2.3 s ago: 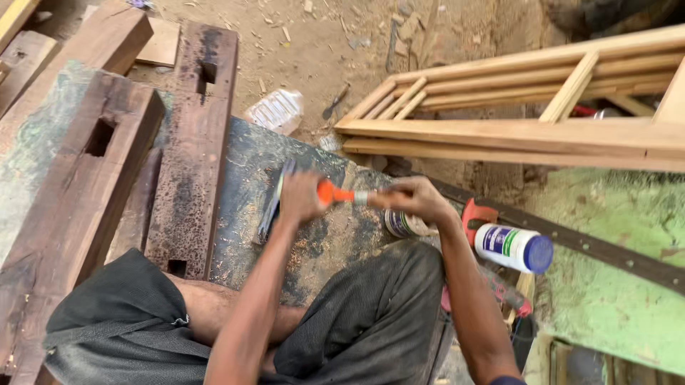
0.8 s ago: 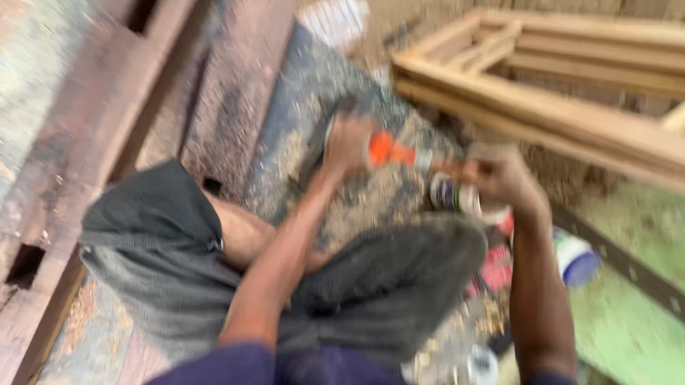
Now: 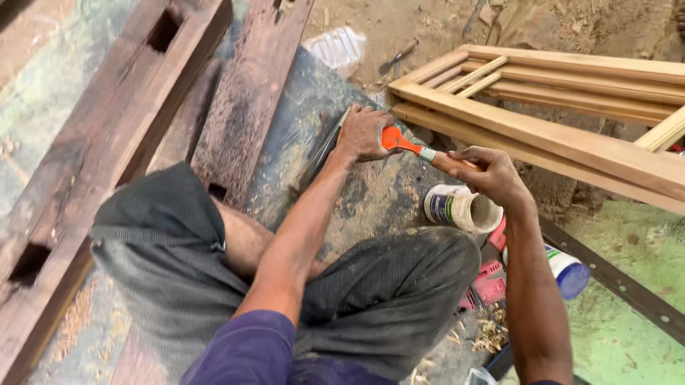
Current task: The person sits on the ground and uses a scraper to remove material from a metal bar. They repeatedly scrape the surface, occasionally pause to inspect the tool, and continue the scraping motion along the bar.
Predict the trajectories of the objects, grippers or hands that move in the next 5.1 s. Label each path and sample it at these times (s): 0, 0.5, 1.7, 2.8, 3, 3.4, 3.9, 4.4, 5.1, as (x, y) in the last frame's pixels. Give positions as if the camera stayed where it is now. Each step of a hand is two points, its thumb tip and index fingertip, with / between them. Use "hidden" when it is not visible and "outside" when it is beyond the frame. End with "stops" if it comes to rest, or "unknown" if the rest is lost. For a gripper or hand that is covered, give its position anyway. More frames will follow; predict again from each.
wide orange chisel (scraper) with wooden handle: (408, 145) (404, 133) (406, 116) (387, 188) (406, 136) (386, 189) (379, 200) (392, 160) (392, 186)
left hand: (394, 153)/(388, 131) (392, 142)/(377, 127) (393, 143)/(381, 113) (374, 183)/(367, 162) (393, 138)/(384, 114) (370, 185)/(362, 166) (364, 195)/(359, 175) (375, 166)/(369, 153) (373, 189)/(373, 164)
right hand: (450, 171)/(452, 164) (446, 158)/(455, 157) (449, 151)/(456, 145) (436, 203)/(432, 187) (449, 152)/(449, 139) (433, 203)/(441, 197) (430, 215)/(427, 196) (437, 186)/(438, 174) (433, 224)/(433, 193)

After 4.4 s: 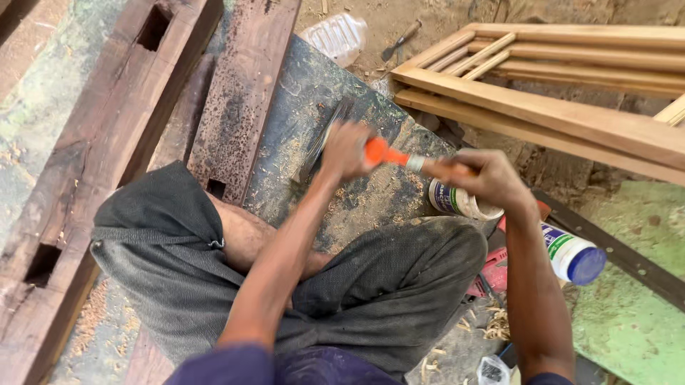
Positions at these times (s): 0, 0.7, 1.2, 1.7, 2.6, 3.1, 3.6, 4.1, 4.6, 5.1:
wide orange chisel (scraper) with wooden handle: (396, 157) (396, 185) (389, 199) (389, 220) (391, 232) (401, 242) (361, 177) (365, 168) (359, 175) (357, 173)
left hand: (380, 164)/(373, 151) (378, 188)/(376, 162) (361, 176)/(361, 121) (383, 137)/(375, 160) (407, 149)/(386, 174) (389, 143)/(383, 161) (308, 104)/(309, 119) (329, 144)/(324, 109) (331, 158)/(329, 126) (338, 183)/(328, 132)
right hand: (443, 182)/(444, 169) (441, 222)/(439, 190) (377, 232)/(388, 198) (380, 250)/(391, 216) (378, 254)/(384, 222) (426, 254)/(397, 237) (363, 186)/(356, 159) (345, 154)/(350, 140) (348, 166)/(350, 144) (346, 173)/(344, 147)

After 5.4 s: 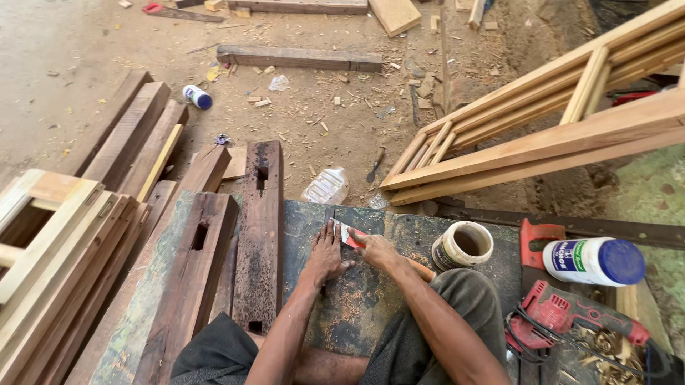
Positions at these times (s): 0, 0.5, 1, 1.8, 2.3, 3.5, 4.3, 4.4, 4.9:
wide orange chisel (scraper) with wooden handle: (369, 246) (370, 239) (373, 242) (366, 231) (368, 221) (368, 243) (375, 264) (379, 254) (374, 263)
left hand: (355, 264)/(335, 224) (361, 256)/(335, 216) (362, 256)/(336, 216) (356, 246)/(334, 205) (359, 236)/(336, 196) (359, 253)/(335, 215) (368, 280)/(335, 243) (366, 266)/(337, 231) (366, 278)/(333, 242)
right hand: (355, 251)/(350, 229) (354, 245)/(350, 225) (356, 249)/(349, 227) (350, 238)/(346, 217) (350, 226)/(348, 208) (351, 241)/(350, 230) (358, 264)/(353, 255) (359, 256)/(357, 250) (357, 270)/(349, 256)

